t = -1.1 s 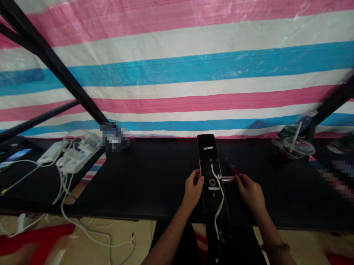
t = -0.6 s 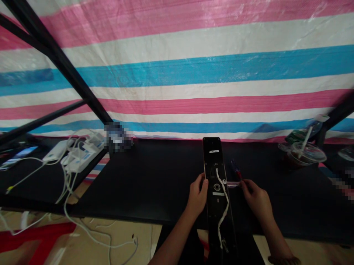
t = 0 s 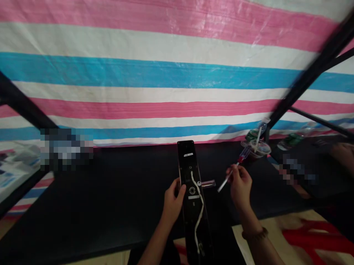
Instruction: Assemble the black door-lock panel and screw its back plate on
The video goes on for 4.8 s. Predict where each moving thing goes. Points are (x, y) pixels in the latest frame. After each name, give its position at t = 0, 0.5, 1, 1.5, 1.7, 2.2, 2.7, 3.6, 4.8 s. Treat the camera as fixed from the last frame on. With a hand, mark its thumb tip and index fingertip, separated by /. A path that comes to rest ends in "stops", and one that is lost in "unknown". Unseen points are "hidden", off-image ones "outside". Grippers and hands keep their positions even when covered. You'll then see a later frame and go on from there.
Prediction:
purple-handled screwdriver: (237, 165) (213, 130) (212, 132) (203, 129) (207, 129) (207, 124) (203, 125) (200, 128) (198, 124)
right hand: (235, 165)/(233, 169) (203, 134)/(201, 136) (204, 135)/(201, 136) (197, 133)/(193, 132) (198, 134)/(194, 132) (199, 131)/(195, 129) (197, 132)/(193, 131) (193, 134)/(196, 133) (194, 132)/(193, 131)

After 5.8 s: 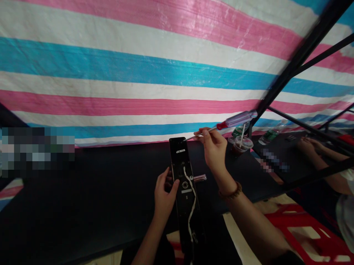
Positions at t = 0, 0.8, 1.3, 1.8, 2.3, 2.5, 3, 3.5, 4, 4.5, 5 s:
black back plate: (186, 191) (188, 191) (188, 191) (186, 190) (185, 186) stops
purple-handled screwdriver: (221, 126) (217, 173) (201, 182) (182, 166) (180, 154) (182, 156) (179, 160) (180, 161) (184, 157) (195, 159) (195, 163)
white connector cable: (195, 202) (201, 210) (201, 210) (198, 212) (194, 205) (194, 204) (194, 205) (195, 206) (195, 205) stops
left hand: (176, 179)/(169, 168) (152, 189)/(152, 186) (161, 196)/(160, 188) (180, 200)/(173, 185) (179, 192)/(173, 179) stops
right hand: (204, 130)/(201, 133) (202, 176)/(197, 177) (191, 183)/(185, 182) (180, 172)/(174, 176) (177, 163)/(173, 164) (175, 164)/(176, 165) (177, 166)/(178, 169) (173, 166)/(177, 165) (176, 165)/(177, 163) (186, 163)/(178, 164) (188, 166)/(180, 169)

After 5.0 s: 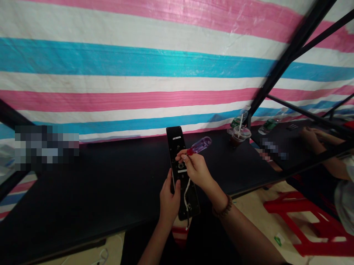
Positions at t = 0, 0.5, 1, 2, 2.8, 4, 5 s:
purple-handled screwdriver: (190, 152) (190, 152) (191, 151) (173, 143) (181, 145) (214, 154) (208, 154)
left hand: (178, 180)/(172, 168) (178, 180)/(172, 169) (178, 181)/(172, 169) (178, 181)/(172, 169) (178, 181)/(173, 169) (152, 180)/(150, 178) (173, 188)/(173, 178)
right hand: (183, 155)/(176, 158) (182, 154)/(176, 158) (183, 155)/(177, 157) (168, 152)/(167, 153) (176, 152)/(171, 152) (211, 155)/(213, 161) (185, 150)/(180, 151)

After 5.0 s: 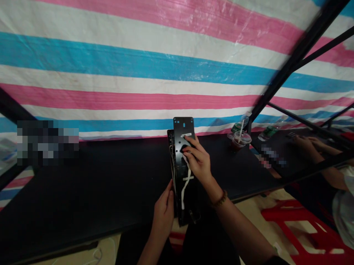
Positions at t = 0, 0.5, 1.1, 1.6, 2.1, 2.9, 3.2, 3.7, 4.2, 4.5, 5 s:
black door-lock panel body: (176, 177) (183, 177) stops
black back plate: (186, 169) (284, 199) (226, 174) (225, 171) stops
white connector cable: (186, 182) (186, 182) (186, 182) (186, 182) (186, 182) (201, 187) (209, 193) (212, 191) (210, 184) stops
small metal plate with hole: hidden (183, 173) (162, 195) (163, 192) stops
left hand: (172, 191)/(173, 180) (181, 170)/(181, 166) (161, 193)/(160, 188) (175, 150)/(175, 145) (171, 146)/(171, 145) (169, 149)/(169, 141) (174, 156)/(174, 152) (176, 161)/(173, 162) (176, 160)/(174, 165) (171, 147)/(171, 147) (181, 190)/(172, 179)
right hand: (187, 153)/(182, 153) (274, 171)/(262, 166) (215, 151)/(214, 148) (182, 171)/(180, 169) (201, 174)/(198, 171) (181, 147)/(181, 145) (183, 146)/(180, 144) (193, 141)/(189, 138) (192, 187)/(191, 172) stops

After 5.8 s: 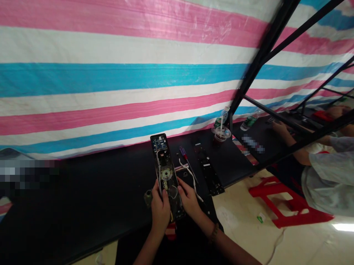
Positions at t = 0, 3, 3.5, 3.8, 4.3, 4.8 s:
right hand: (179, 187)/(176, 177) (178, 190)/(177, 179) (178, 189)/(177, 179) (178, 191)/(177, 181) (178, 193)/(176, 185) (175, 187)/(174, 183)

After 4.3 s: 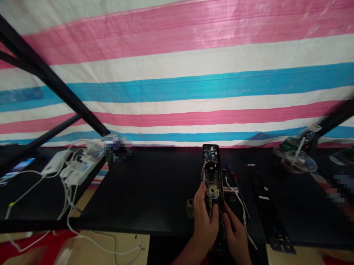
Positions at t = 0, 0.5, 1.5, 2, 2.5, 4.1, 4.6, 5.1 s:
clear plastic drink cup with straw: (296, 163) (296, 163) (296, 163) (296, 163) (296, 158) (237, 236) (242, 250) outside
left hand: (212, 205)/(205, 187) (212, 210)/(207, 190) (209, 209)/(211, 195) unknown
right hand: (224, 215)/(221, 203) (222, 207)/(218, 199) (221, 207)/(218, 199) (221, 207)/(217, 200) (288, 143)/(308, 138) outside/(232, 229) outside/(232, 238) outside

